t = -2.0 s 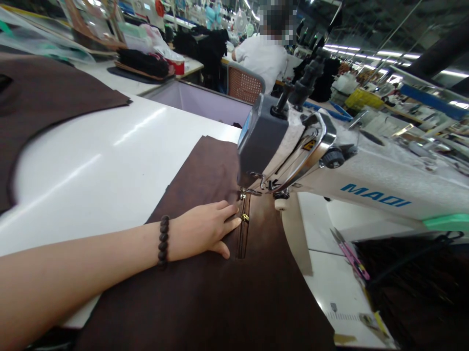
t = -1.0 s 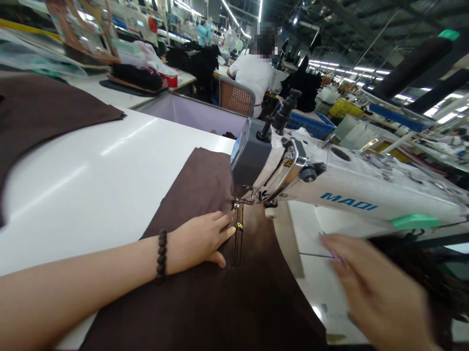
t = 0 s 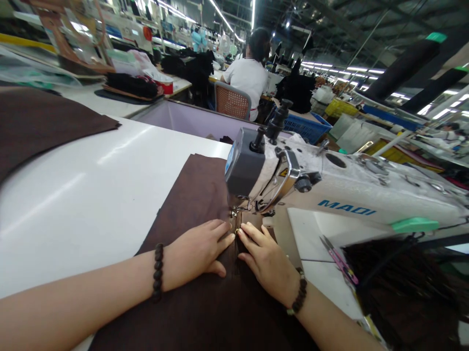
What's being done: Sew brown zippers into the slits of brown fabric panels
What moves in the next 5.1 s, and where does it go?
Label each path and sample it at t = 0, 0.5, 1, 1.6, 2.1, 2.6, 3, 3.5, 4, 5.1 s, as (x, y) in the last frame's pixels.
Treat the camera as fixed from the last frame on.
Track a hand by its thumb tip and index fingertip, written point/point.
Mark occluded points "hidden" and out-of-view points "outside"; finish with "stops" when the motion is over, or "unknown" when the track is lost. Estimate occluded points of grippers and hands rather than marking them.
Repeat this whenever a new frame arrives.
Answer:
brown fabric panel with zipper: (214, 273) (215, 274) (215, 270) (217, 261) (214, 258) (215, 258) (213, 258) (214, 258) (216, 253) (217, 245)
left hand: (221, 277)/(233, 237) (223, 273)/(232, 237) (224, 271)/(232, 240) (228, 254)/(234, 227) (230, 250)/(235, 236) (229, 249)/(233, 242) (226, 259)/(228, 255) (226, 267)/(232, 251) (225, 264)/(232, 250) (229, 277)/(234, 258)
right hand: (242, 253)/(236, 232) (243, 250)/(237, 231) (244, 247)/(237, 229) (244, 231)/(238, 217) (244, 216)/(240, 221) (247, 227)/(242, 221) (246, 250)/(237, 237) (241, 246)/(235, 229) (242, 246)/(235, 228) (247, 243)/(236, 230)

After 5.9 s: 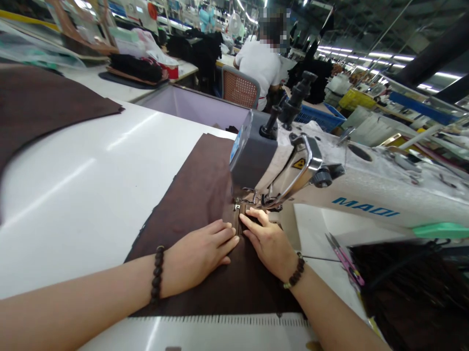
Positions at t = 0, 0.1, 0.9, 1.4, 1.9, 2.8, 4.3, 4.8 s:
brown fabric panel with zipper: (218, 229) (219, 225) (220, 205) (220, 198) (219, 196) (253, 231) (265, 229) (273, 228)
left hand: (230, 259)/(237, 243) (230, 254)/(237, 240) (232, 235)/(241, 225) (234, 227)/(234, 221) (235, 225)/(236, 216) (205, 279)/(226, 236) (224, 225)/(234, 226) unknown
right hand: (248, 229)/(239, 216) (248, 227)/(240, 212) (246, 213)/(243, 213) (247, 208)/(244, 211) (250, 206)/(244, 207) unknown

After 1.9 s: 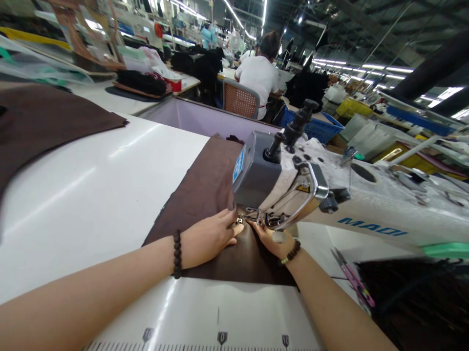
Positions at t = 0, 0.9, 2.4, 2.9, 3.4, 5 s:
brown fabric panel with zipper: (221, 210) (256, 247) (268, 245) (277, 244) (279, 246) (278, 238)
left hand: (237, 241)/(239, 231) (207, 302)/(228, 254) (226, 241)/(237, 242) unknown

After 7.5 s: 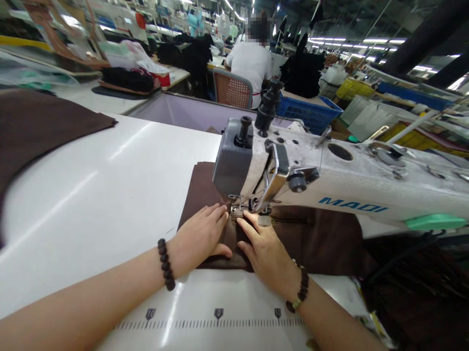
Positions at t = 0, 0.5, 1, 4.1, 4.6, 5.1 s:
left hand: (230, 255)/(227, 218) (230, 215)/(228, 214) (229, 226)/(234, 224) (233, 249)/(231, 211) (234, 248)/(232, 213) (233, 257)/(231, 219)

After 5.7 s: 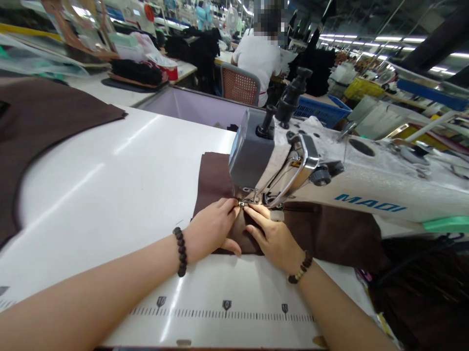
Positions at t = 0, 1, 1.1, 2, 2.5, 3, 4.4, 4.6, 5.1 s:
brown fabric panel with zipper: (275, 220) (274, 227) (275, 227) (275, 224) (276, 223) (251, 279) (248, 271) stops
left hand: (241, 257)/(240, 211) (239, 259)/(243, 213) (239, 258)/(243, 214) (241, 248)/(242, 214) (240, 244)/(243, 211) (236, 237)/(235, 223) (233, 253)/(242, 220) (234, 248)/(242, 216) (237, 243)/(242, 216)
right hand: (250, 225)/(243, 208) (248, 228)/(244, 208) (248, 227)/(244, 207) (248, 223)/(245, 209) (251, 224)/(255, 211) (254, 239)/(245, 219) (249, 244)/(242, 220) (250, 240)/(243, 217) (255, 210)/(246, 207)

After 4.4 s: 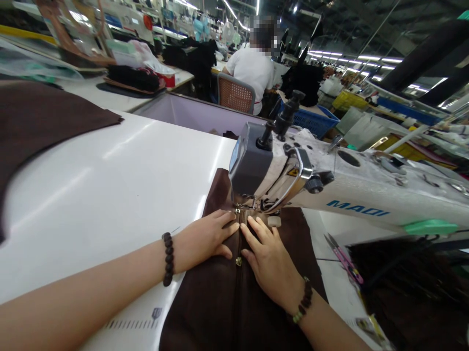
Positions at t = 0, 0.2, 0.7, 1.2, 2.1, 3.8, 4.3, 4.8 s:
brown fabric panel with zipper: (245, 278) (245, 277) (245, 275) (245, 295) outside outside (242, 320) (237, 302)
left hand: (231, 260)/(240, 226) (232, 255)/(240, 222) (235, 249)/(240, 222) unknown
right hand: (247, 250)/(240, 225) (248, 246)/(240, 223) (252, 215)/(244, 213) (249, 232)/(240, 220) outside/(236, 345) outside (250, 279)/(240, 253) (255, 283)/(241, 257)

